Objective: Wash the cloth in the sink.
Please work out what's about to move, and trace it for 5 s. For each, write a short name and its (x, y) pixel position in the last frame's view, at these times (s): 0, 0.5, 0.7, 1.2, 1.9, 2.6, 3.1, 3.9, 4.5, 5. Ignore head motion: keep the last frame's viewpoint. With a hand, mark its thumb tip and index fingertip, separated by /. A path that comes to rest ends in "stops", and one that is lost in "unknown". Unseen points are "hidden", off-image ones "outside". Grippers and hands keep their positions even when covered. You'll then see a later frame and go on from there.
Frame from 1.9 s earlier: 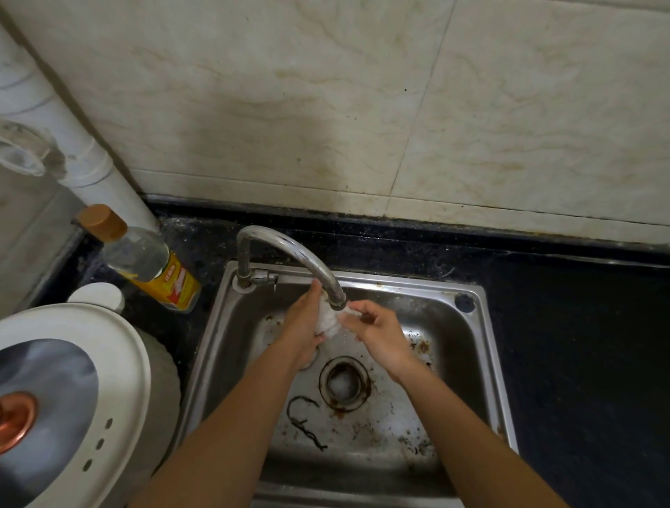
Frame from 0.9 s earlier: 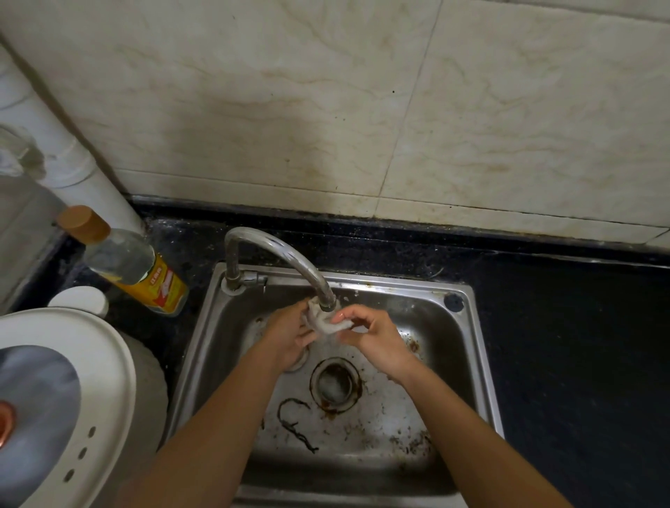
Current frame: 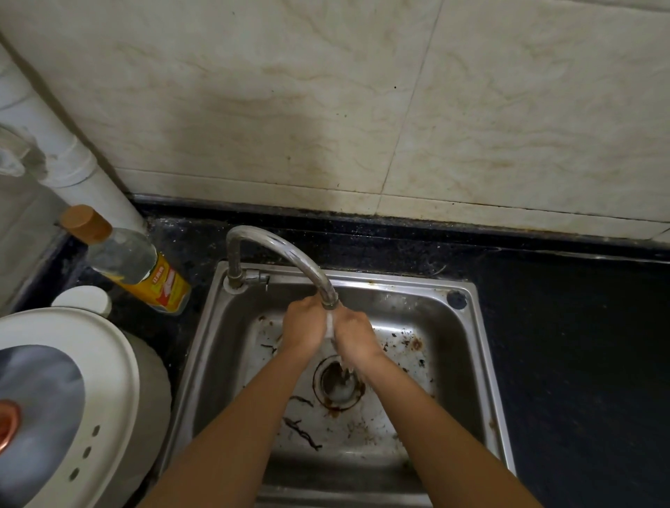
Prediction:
white speckled cloth: (329, 324) (325, 320) (330, 313) (323, 321) (325, 328) (318, 321) (329, 322) (346, 337) (331, 386) (354, 359)
left hand: (323, 297)/(333, 311) (316, 297)/(324, 315) (326, 304)/(326, 301) (311, 287)/(323, 314) (317, 322)/(326, 313) (281, 302)/(289, 309) (269, 291)/(275, 273) (336, 331)/(340, 333) (352, 411)/(355, 418) (346, 337)/(344, 323)
right hand: (333, 302)/(323, 322) (330, 319)/(328, 309) (338, 310)/(334, 299) (329, 298)/(329, 322) (324, 318)/(318, 317) (322, 308)/(312, 308) (316, 316)/(315, 309) (342, 383)/(348, 328) (362, 362)/(343, 350) (354, 387)/(368, 392)

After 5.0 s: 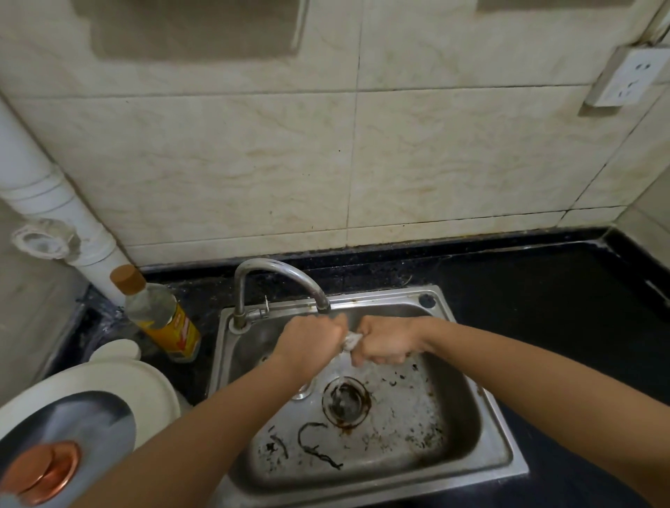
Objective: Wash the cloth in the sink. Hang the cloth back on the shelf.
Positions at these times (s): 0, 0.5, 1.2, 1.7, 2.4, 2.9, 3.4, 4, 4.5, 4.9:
white speckled cloth: (351, 340) (351, 320) (356, 301) (354, 280) (368, 290) (338, 284) (353, 262) (345, 278) (341, 272) (304, 187)
left hand: (341, 326)/(338, 318) (368, 350)/(347, 342) (321, 310)/(328, 299) (332, 271)/(337, 279) (336, 255)/(339, 264) (336, 261)/(337, 269) (351, 275)/(349, 294) (323, 251)/(327, 271) (308, 235)/(323, 245) (278, 194)/(261, 144)
right hand: (355, 361)/(366, 360) (365, 314)/(350, 300) (358, 330)/(370, 327) (363, 296)/(365, 290) (376, 295)/(350, 285) (352, 268)/(352, 270) (381, 251)/(371, 256) (363, 269)/(356, 272) (361, 237)/(348, 247) (321, 145)/(316, 152)

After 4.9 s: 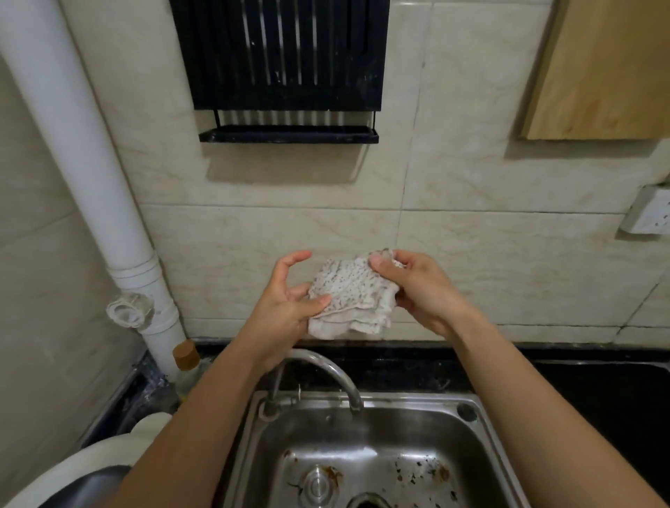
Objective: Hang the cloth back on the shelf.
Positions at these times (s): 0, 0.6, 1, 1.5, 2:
white speckled cloth: (352, 295) (311, 121) (316, 139) (317, 141) (314, 136)
left hand: (330, 300)/(321, 258) (278, 125)/(294, 100) (293, 130)/(298, 123) (287, 117)/(290, 140) (281, 161)/(296, 138)
right hand: (369, 262)/(365, 266) (343, 111)/(349, 101) (341, 141)/(349, 144) (326, 138)/(325, 122) (339, 114)/(334, 137)

